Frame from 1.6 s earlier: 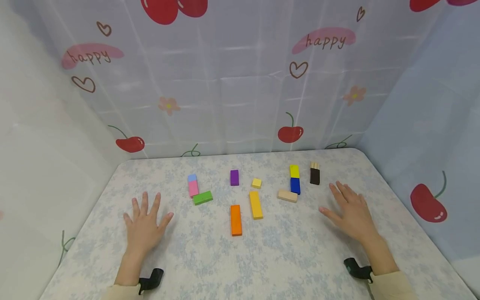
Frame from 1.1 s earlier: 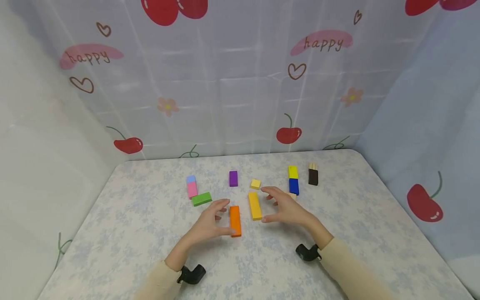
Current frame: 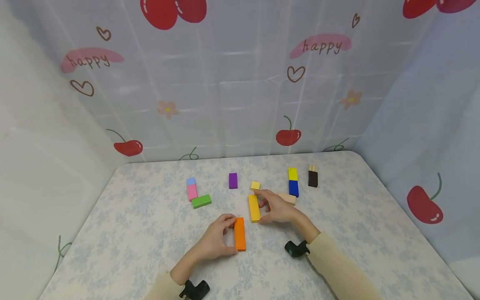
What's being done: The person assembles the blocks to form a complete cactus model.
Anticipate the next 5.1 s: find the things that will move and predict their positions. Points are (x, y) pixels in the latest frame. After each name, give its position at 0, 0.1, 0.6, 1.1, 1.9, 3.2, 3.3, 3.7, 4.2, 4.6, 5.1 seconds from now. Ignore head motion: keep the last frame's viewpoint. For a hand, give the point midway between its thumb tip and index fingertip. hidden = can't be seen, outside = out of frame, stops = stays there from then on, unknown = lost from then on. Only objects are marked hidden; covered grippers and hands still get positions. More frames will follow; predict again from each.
long orange block: (240, 234) (243, 241) (252, 256) stops
long golden yellow block: (254, 208) (253, 208) (245, 217) (245, 219) stops
left hand: (241, 234) (245, 240) (252, 256) (252, 256) (252, 256) (252, 256) (252, 256) (252, 257) (254, 239) stops
right hand: (257, 206) (256, 207) (249, 216) (249, 217) (249, 219) (249, 219) (249, 219) (249, 219) (258, 192) (260, 183) (259, 184)

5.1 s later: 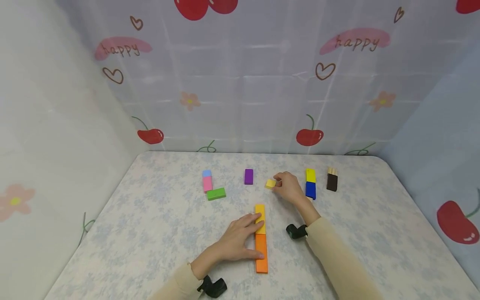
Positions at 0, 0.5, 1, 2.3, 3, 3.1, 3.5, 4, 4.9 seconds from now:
small pale yellow cube: (271, 183) (267, 182) (265, 181) (261, 199) stops
right hand: (275, 183) (272, 184) (269, 182) (265, 198) (264, 200) (264, 200) (264, 198) (300, 201) (314, 205)

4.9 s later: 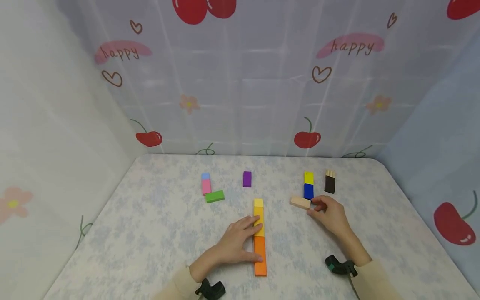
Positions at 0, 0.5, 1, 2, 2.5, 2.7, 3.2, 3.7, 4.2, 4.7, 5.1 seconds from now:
natural wood block: (301, 202) (300, 201) (301, 203) (283, 206) (274, 211) (274, 213) stops
right hand: (312, 207) (312, 206) (312, 208) (293, 209) (284, 213) (283, 214) (282, 216) (283, 217) (286, 214) (315, 191) (313, 191)

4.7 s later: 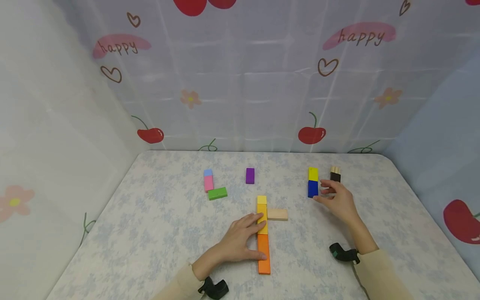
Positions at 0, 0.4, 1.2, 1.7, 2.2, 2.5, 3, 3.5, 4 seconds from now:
dark blue block: (313, 188) (312, 188) (307, 188) (304, 188) (289, 193) (286, 197) (283, 200) stops
right hand: (320, 189) (318, 189) (313, 189) (309, 189) (295, 194) (290, 198) (288, 201) stops

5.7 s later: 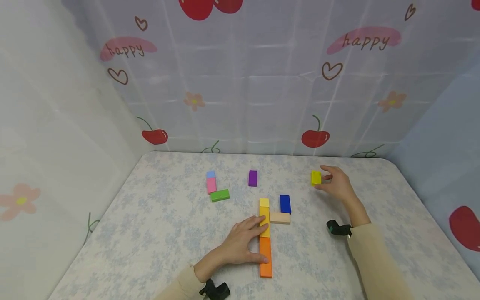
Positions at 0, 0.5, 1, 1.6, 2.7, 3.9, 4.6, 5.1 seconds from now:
short lemon yellow block: (317, 178) (312, 177) (309, 176) (291, 181) (286, 186) stops
right hand: (320, 177) (318, 177) (315, 177) (297, 180) (291, 187) (290, 187) (290, 194) (286, 205)

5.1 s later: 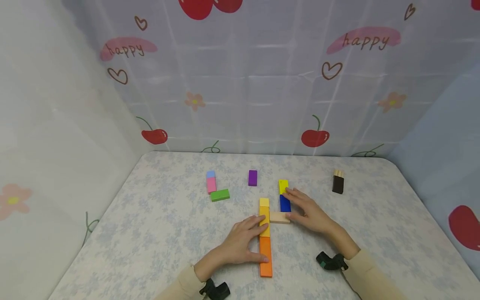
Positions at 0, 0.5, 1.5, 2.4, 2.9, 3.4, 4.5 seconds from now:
purple block: (253, 178) (253, 178) (253, 178) (255, 178) (256, 178) (257, 178) (265, 190)

